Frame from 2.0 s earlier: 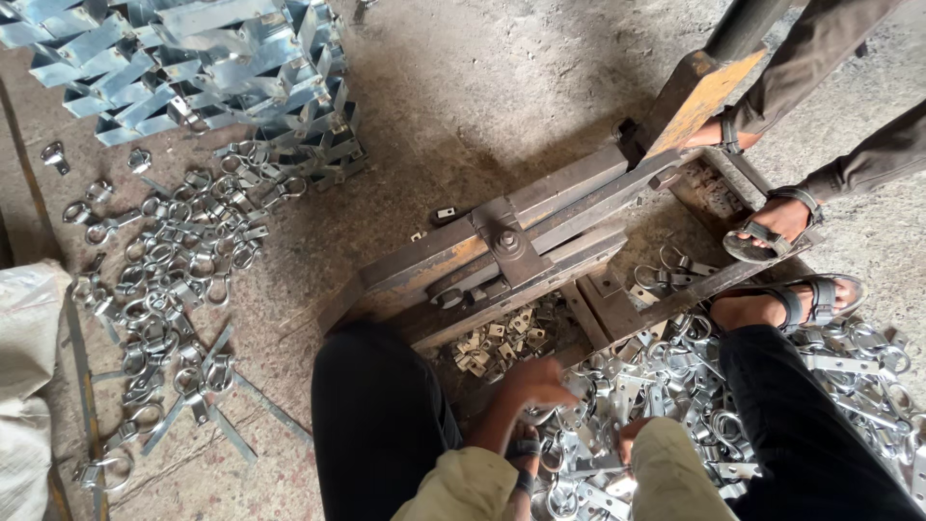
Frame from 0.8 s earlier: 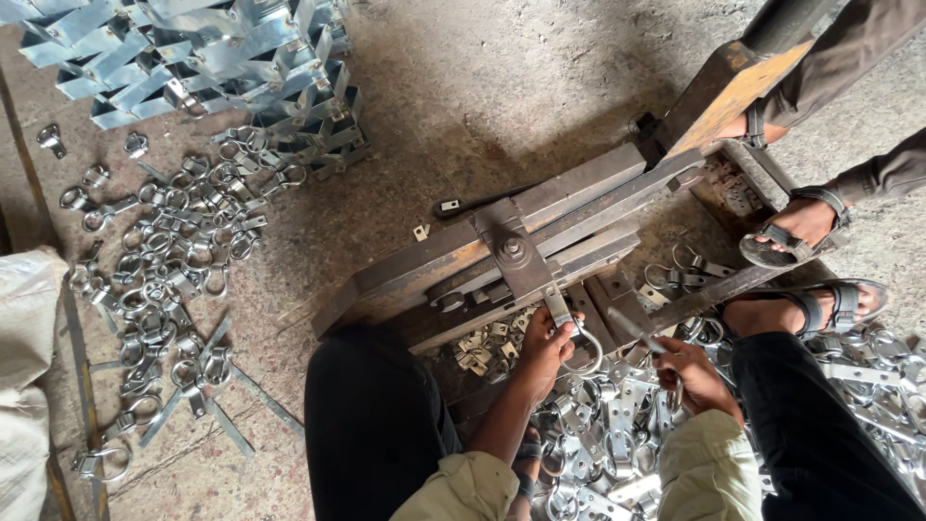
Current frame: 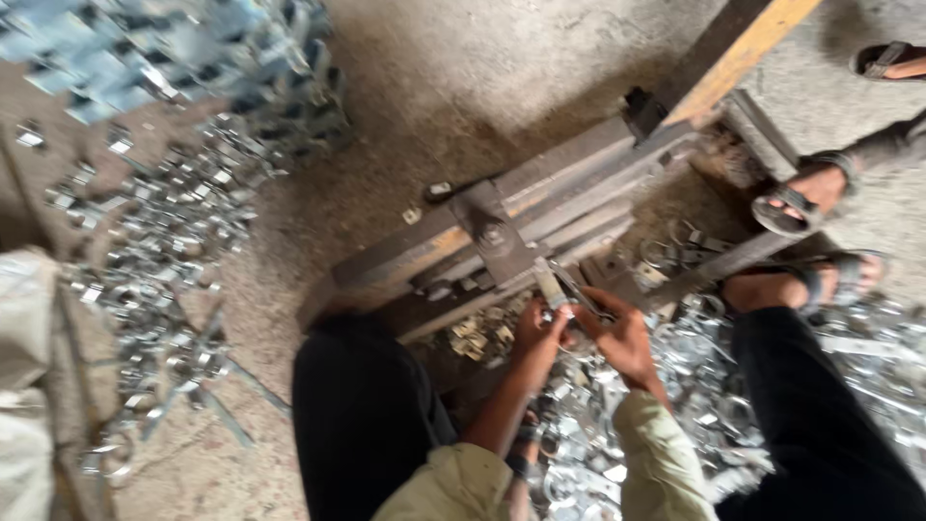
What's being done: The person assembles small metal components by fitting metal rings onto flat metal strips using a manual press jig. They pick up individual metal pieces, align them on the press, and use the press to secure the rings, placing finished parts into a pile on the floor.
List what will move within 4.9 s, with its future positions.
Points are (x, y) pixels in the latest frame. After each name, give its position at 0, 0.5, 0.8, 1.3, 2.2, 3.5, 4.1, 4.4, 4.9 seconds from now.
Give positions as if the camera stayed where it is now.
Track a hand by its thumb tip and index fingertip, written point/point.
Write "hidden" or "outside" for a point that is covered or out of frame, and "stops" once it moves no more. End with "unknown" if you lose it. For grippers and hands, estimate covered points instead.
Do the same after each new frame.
metal ring clamp with flat strip: (583, 298) (580, 303) (593, 301) (589, 290) (597, 290) (560, 298) (545, 310) (545, 305) (568, 295)
left hand: (565, 306)/(565, 305) (566, 311)/(557, 312) (573, 310)/(571, 303) (554, 290)/(557, 287) (544, 288)/(548, 287) (543, 345)/(548, 342) (531, 332)/(526, 323) (533, 330)/(534, 321) (559, 340)/(549, 317)
right hand: (576, 311)/(583, 291) (574, 313)/(577, 296) (583, 315)/(586, 299) (569, 297)/(586, 284) (575, 298)/(596, 287) (545, 326)/(563, 276) (529, 331)/(538, 286) (533, 331)/(542, 286) (561, 317)/(579, 293)

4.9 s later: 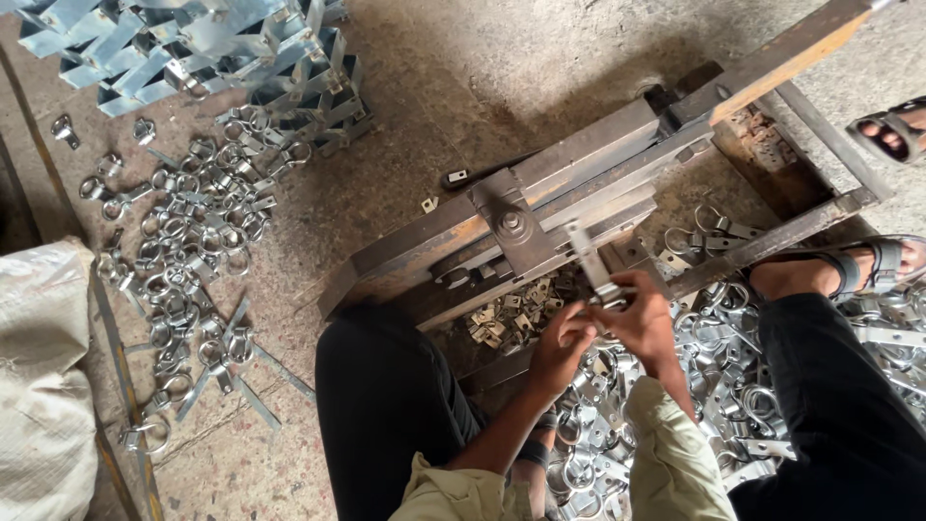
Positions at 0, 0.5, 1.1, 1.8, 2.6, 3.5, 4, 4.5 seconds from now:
metal ring clamp with flat strip: (602, 282) (615, 265) (579, 280) (583, 283) (583, 345) hidden hidden hidden
left hand: (591, 328)/(581, 304) (592, 334)/(583, 310) (568, 320)/(573, 313) (579, 294)/(589, 302) (564, 340)/(570, 342) (588, 318)/(582, 295) (581, 310)/(575, 295) (575, 305)/(577, 294)
right hand: (593, 305)/(613, 281) (600, 289)/(624, 267) (566, 297)/(585, 271) (588, 312)/(593, 269) (604, 392)/(611, 379) (585, 309)/(589, 275) (583, 303)/(585, 270) (579, 296)/(576, 266)

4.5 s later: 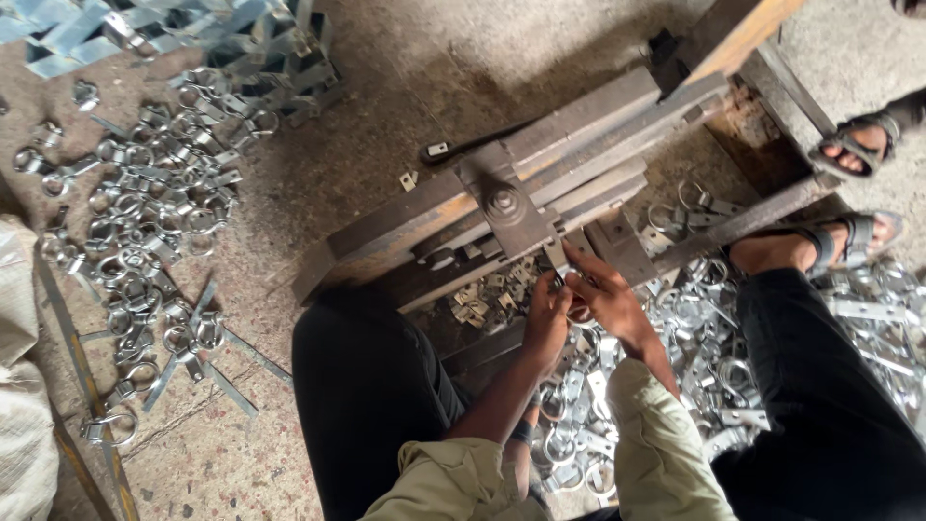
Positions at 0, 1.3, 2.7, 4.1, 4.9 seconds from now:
metal ring clamp with flat strip: (561, 272) (579, 262) (582, 292) (205, 164) (205, 164)
metal ring clamp with flat strip: hidden hidden (637, 274) (562, 269) (589, 284)
left hand: (565, 283)/(565, 271) (575, 257)/(581, 255) (584, 317)/(569, 313) (554, 277)/(560, 271) (597, 291)/(591, 295)
right hand: (571, 274)/(566, 243) (559, 370)/(560, 384) (618, 307)/(613, 284) (556, 289)/(566, 246) (580, 342)/(617, 319)

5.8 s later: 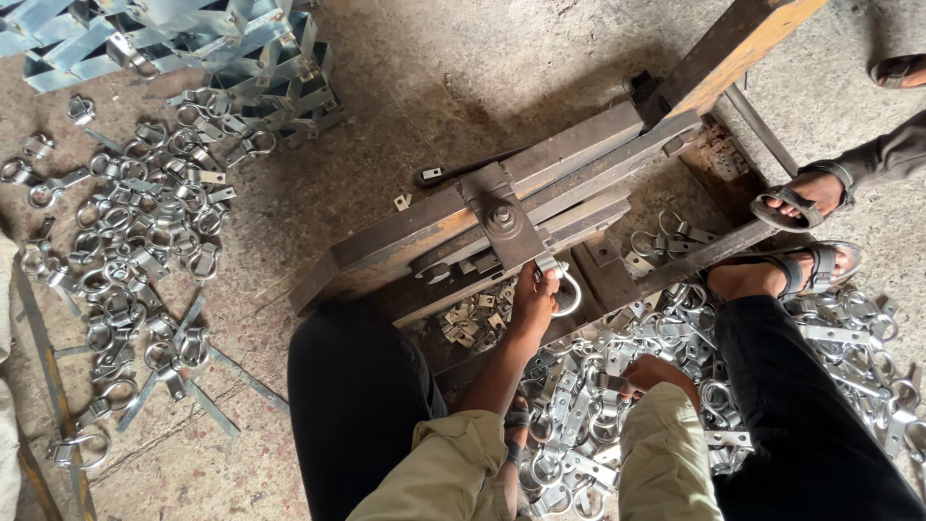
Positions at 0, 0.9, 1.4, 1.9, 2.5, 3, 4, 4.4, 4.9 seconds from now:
metal ring clamp with flat strip: (560, 285) (562, 305) (429, 250) (244, 173) stops
metal ring clamp with flat strip: hidden (638, 284) (575, 270) (561, 275) (559, 282) (573, 293) (573, 283) (569, 280) (559, 282)
left hand: (552, 268)/(556, 267) (570, 328)/(555, 318) (428, 301)/(438, 309) (540, 307)/(541, 304) (565, 297)/(565, 297) (574, 290)/(575, 286) (572, 284)/(577, 280) (563, 276)/(567, 268) (546, 269)/(551, 264)
right hand: (628, 388)/(626, 382) (593, 312)/(605, 301) (557, 297)/(583, 257) (545, 297)/(563, 256) (555, 297)/(556, 261) (585, 351)/(590, 352) (550, 376)/(546, 361) (550, 394)/(556, 385) (552, 393)/(558, 387)

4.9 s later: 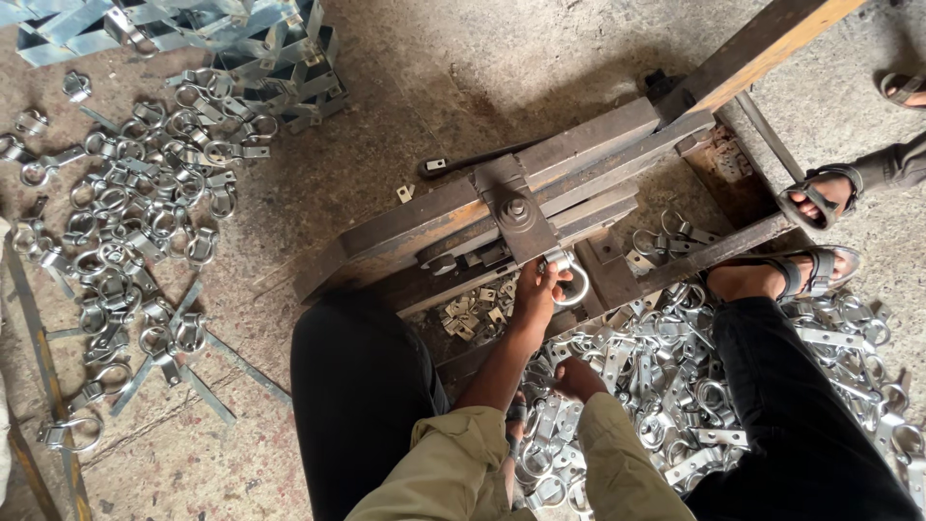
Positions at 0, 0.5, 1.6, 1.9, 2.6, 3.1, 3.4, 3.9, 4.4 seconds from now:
metal ring clamp with flat strip: (566, 275) (555, 280) (397, 241) (45, 213) hidden hidden hidden hidden hidden
metal ring clamp with flat strip: hidden (655, 364) (589, 297) (584, 267) (561, 267) (551, 270) (551, 270) (551, 274) (562, 282)
left hand: (554, 261)/(558, 257) (550, 268)/(554, 262) (353, 292)/(386, 274) (274, 275)/(267, 267) (558, 338)/(563, 335) (541, 297)/(528, 290) (559, 291)/(543, 278) (564, 293)/(547, 277) (562, 280)/(555, 272)
right hand: (551, 387)/(557, 381) (695, 386)/(681, 358) (609, 302)/(598, 308) (563, 284)/(589, 259) (539, 285)/(567, 245) (537, 287)/(558, 248) (536, 282)/(560, 241) (549, 305)/(556, 262) (554, 351)/(566, 353)

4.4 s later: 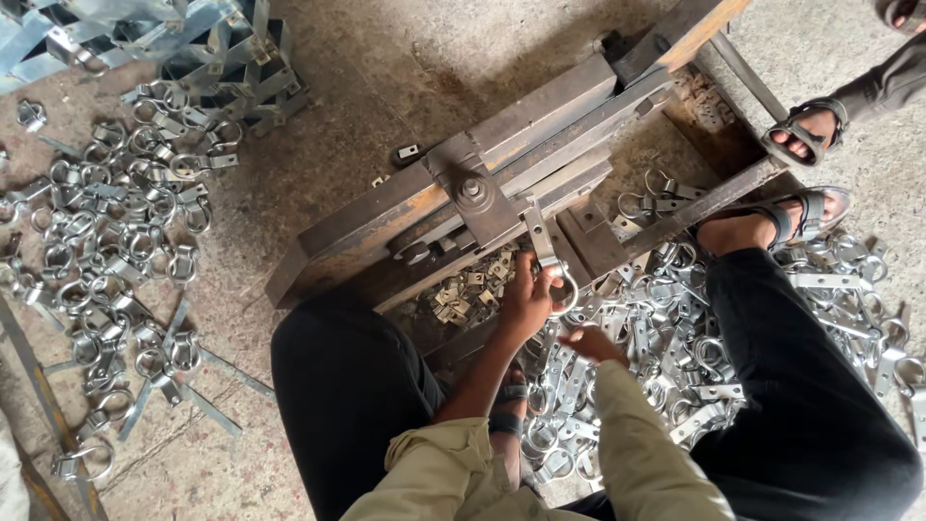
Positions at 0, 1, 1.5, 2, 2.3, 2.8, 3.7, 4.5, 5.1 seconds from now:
metal ring clamp with flat strip: (551, 269) (552, 261) (547, 264) (348, 184) (158, 194) stops
metal ring clamp with flat strip: hidden hidden (642, 339) (555, 241) (555, 244) (545, 248) (539, 267) (557, 255) (546, 255)
metal ring clamp with flat strip: hidden hidden hidden hidden hidden hidden hidden (605, 330) (582, 357)
left hand: (550, 268)/(542, 260) (538, 249)/(528, 229) (543, 253)/(536, 247) (323, 250)/(272, 236) (519, 303)/(522, 300) (531, 281)/(529, 272) (547, 269)/(537, 260) (557, 250)/(556, 238) (536, 244)/(537, 238)
right hand: (553, 338)/(567, 338) (561, 344)/(559, 343) (653, 303)/(644, 308) (542, 274)/(564, 242) (542, 274)/(567, 238) (532, 270)/(550, 226) (590, 284)/(591, 261) (612, 306)/(598, 315) (570, 343)/(578, 347)

